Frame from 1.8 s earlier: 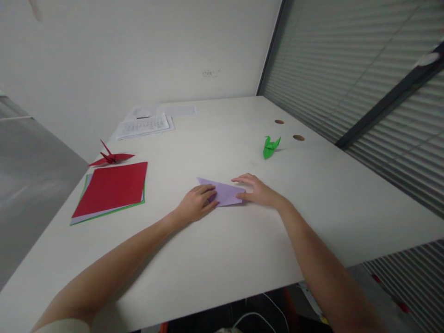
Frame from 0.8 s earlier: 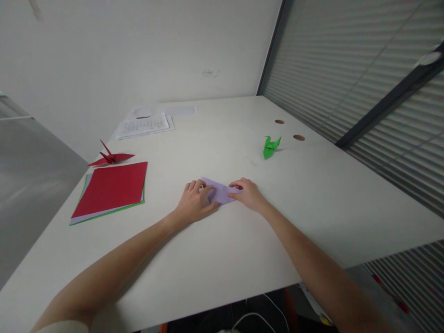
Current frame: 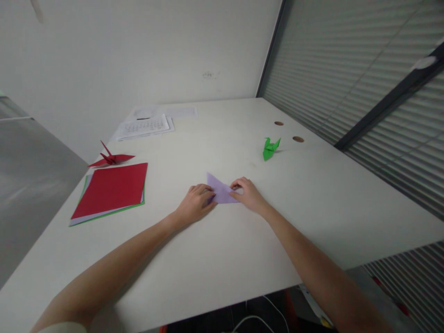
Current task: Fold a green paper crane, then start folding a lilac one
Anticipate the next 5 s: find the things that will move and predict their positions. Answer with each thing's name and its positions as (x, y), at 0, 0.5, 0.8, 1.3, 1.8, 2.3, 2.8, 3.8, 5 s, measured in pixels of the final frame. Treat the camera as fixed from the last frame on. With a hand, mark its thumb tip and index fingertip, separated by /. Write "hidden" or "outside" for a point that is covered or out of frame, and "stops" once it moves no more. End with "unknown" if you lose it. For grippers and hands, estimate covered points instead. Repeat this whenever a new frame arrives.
lilac origami paper: (222, 191) (225, 198) (224, 193) (217, 198) (220, 186) (221, 181) (222, 182) (220, 180) (224, 191)
left hand: (215, 202)/(217, 196) (212, 205)/(213, 210) (217, 204)/(214, 196) (217, 192)/(208, 175) (205, 179)/(207, 183) (203, 180)/(207, 184) (201, 179)/(205, 184) (202, 184)/(205, 177) (210, 201)/(218, 176)
right hand: (229, 192)/(230, 190) (229, 189)/(230, 188) (228, 188)/(229, 189) (219, 196)/(228, 198) (235, 179)/(240, 182) (241, 177)/(242, 174) (241, 177)/(240, 178) (239, 183)/(238, 177) (232, 179)/(230, 181)

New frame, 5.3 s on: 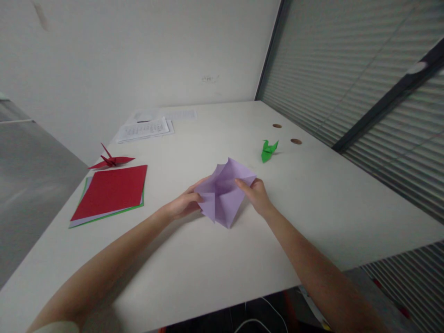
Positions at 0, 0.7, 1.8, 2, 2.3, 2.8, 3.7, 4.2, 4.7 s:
lilac origami paper: (224, 192) (216, 189) (208, 206) (211, 209) (216, 213) (219, 209) (224, 207) (229, 206) (223, 203)
left hand: (203, 202)/(216, 180) (191, 172)/(211, 182) (209, 185)/(208, 183) (215, 191)/(210, 184) (217, 192)/(216, 185) (211, 187)/(212, 191) (212, 190)/(209, 193) (216, 197)/(214, 193) (220, 198)/(219, 194)
right hand: (234, 180)/(233, 181) (222, 199)/(220, 193) (225, 211)/(214, 200) (227, 188)/(222, 194) (220, 199)/(221, 192) (238, 199)/(221, 189) (228, 190)/(224, 186) (234, 184)/(225, 184) (225, 188)/(227, 189)

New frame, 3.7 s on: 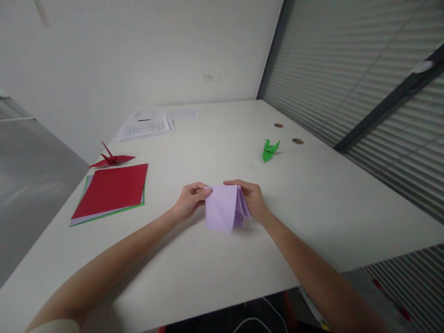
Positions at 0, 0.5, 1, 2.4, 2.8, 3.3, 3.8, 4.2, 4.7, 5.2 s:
lilac origami paper: (225, 207) (229, 206) (223, 203) (222, 209) (225, 220) (231, 203) (222, 202) (215, 210) (215, 216) (214, 210)
left hand: (212, 190)/(209, 192) (216, 197)/(214, 193) (221, 198)/(219, 194) (220, 199)/(218, 207) (223, 208)/(217, 217) (218, 197)/(219, 206) (216, 197)/(219, 197) (217, 197)/(217, 200) (217, 194)/(218, 203) (212, 187)/(214, 198)
right hand: (228, 190)/(224, 186) (234, 184)/(226, 184) (225, 188)/(228, 189) (225, 191)/(226, 197) (222, 198)/(225, 201) (232, 184)/(233, 188) (228, 192)/(227, 195) (225, 196)/(226, 202) (219, 198)/(221, 204) (224, 196)/(225, 199)

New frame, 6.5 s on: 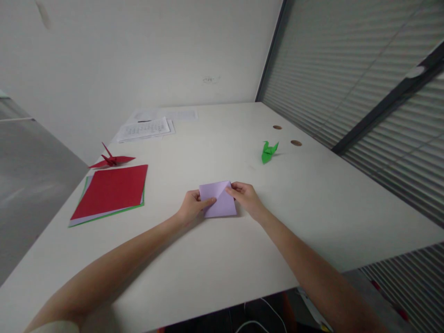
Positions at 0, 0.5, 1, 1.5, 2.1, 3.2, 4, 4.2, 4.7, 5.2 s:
lilac origami paper: (218, 200) (220, 201) (216, 204) (223, 192) (226, 188) (219, 191) stops
left hand: (218, 199)/(214, 198) (218, 197)/(217, 202) (209, 187)/(209, 201) (217, 197)/(217, 201) (219, 198)/(219, 203) (208, 192)/(207, 179) (213, 207)/(213, 188) (212, 207)/(214, 188) (211, 204)/(219, 195) (213, 200)/(214, 200)
right hand: (224, 189)/(226, 192) (227, 186)/(230, 191) (224, 190)/(230, 195) (229, 185)/(230, 185) (232, 183)/(232, 182) (227, 192)/(236, 200) (236, 200)/(232, 203) (239, 193)/(234, 193) (223, 206)/(218, 198) (226, 195)/(221, 189)

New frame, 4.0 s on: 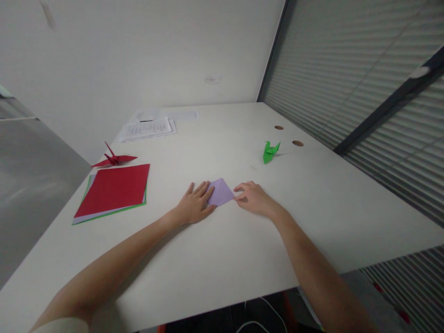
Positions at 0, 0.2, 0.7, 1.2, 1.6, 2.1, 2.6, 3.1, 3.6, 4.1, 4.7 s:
lilac origami paper: (220, 192) (221, 192) (222, 191) (221, 193) (223, 188) (225, 189) (226, 190) (213, 175) (221, 193) (222, 195) (226, 192)
left hand: (215, 206)/(215, 187) (214, 206)/(215, 188) (212, 203)/(221, 194) (215, 199)/(216, 199) (212, 187)/(216, 193) (214, 192)/(217, 197) (217, 195)/(218, 197) (205, 186)/(208, 186) (210, 192)/(205, 172) (217, 205)/(219, 204) (220, 214)/(226, 203)
right hand: (237, 199)/(234, 202) (240, 192)/(236, 193) (224, 205)/(220, 197) (227, 194)/(222, 189) (231, 185)/(230, 184) (235, 181)/(235, 185) (240, 176)/(242, 182) (256, 165)/(234, 175) (228, 193)/(229, 187) (229, 209)/(224, 202) (235, 194)/(231, 196)

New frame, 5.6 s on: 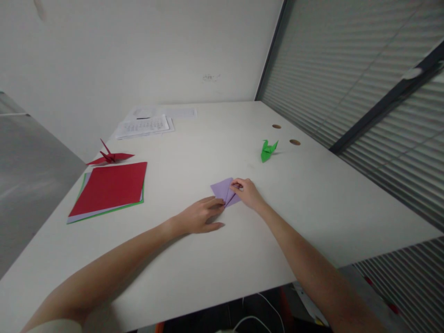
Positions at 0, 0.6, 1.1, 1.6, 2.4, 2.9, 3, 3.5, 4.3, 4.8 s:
lilac origami paper: (226, 191) (219, 183) stops
left hand: (222, 227)/(227, 213) (216, 212)/(220, 201) (213, 204)/(220, 197) (207, 195)/(220, 193) (212, 199)/(222, 194) (209, 196)/(222, 189) (209, 197)/(223, 190) (211, 198)/(223, 194) (209, 198)/(224, 195) (209, 196)/(221, 188)
right hand: (230, 187)/(229, 186) (223, 178)/(222, 180) stops

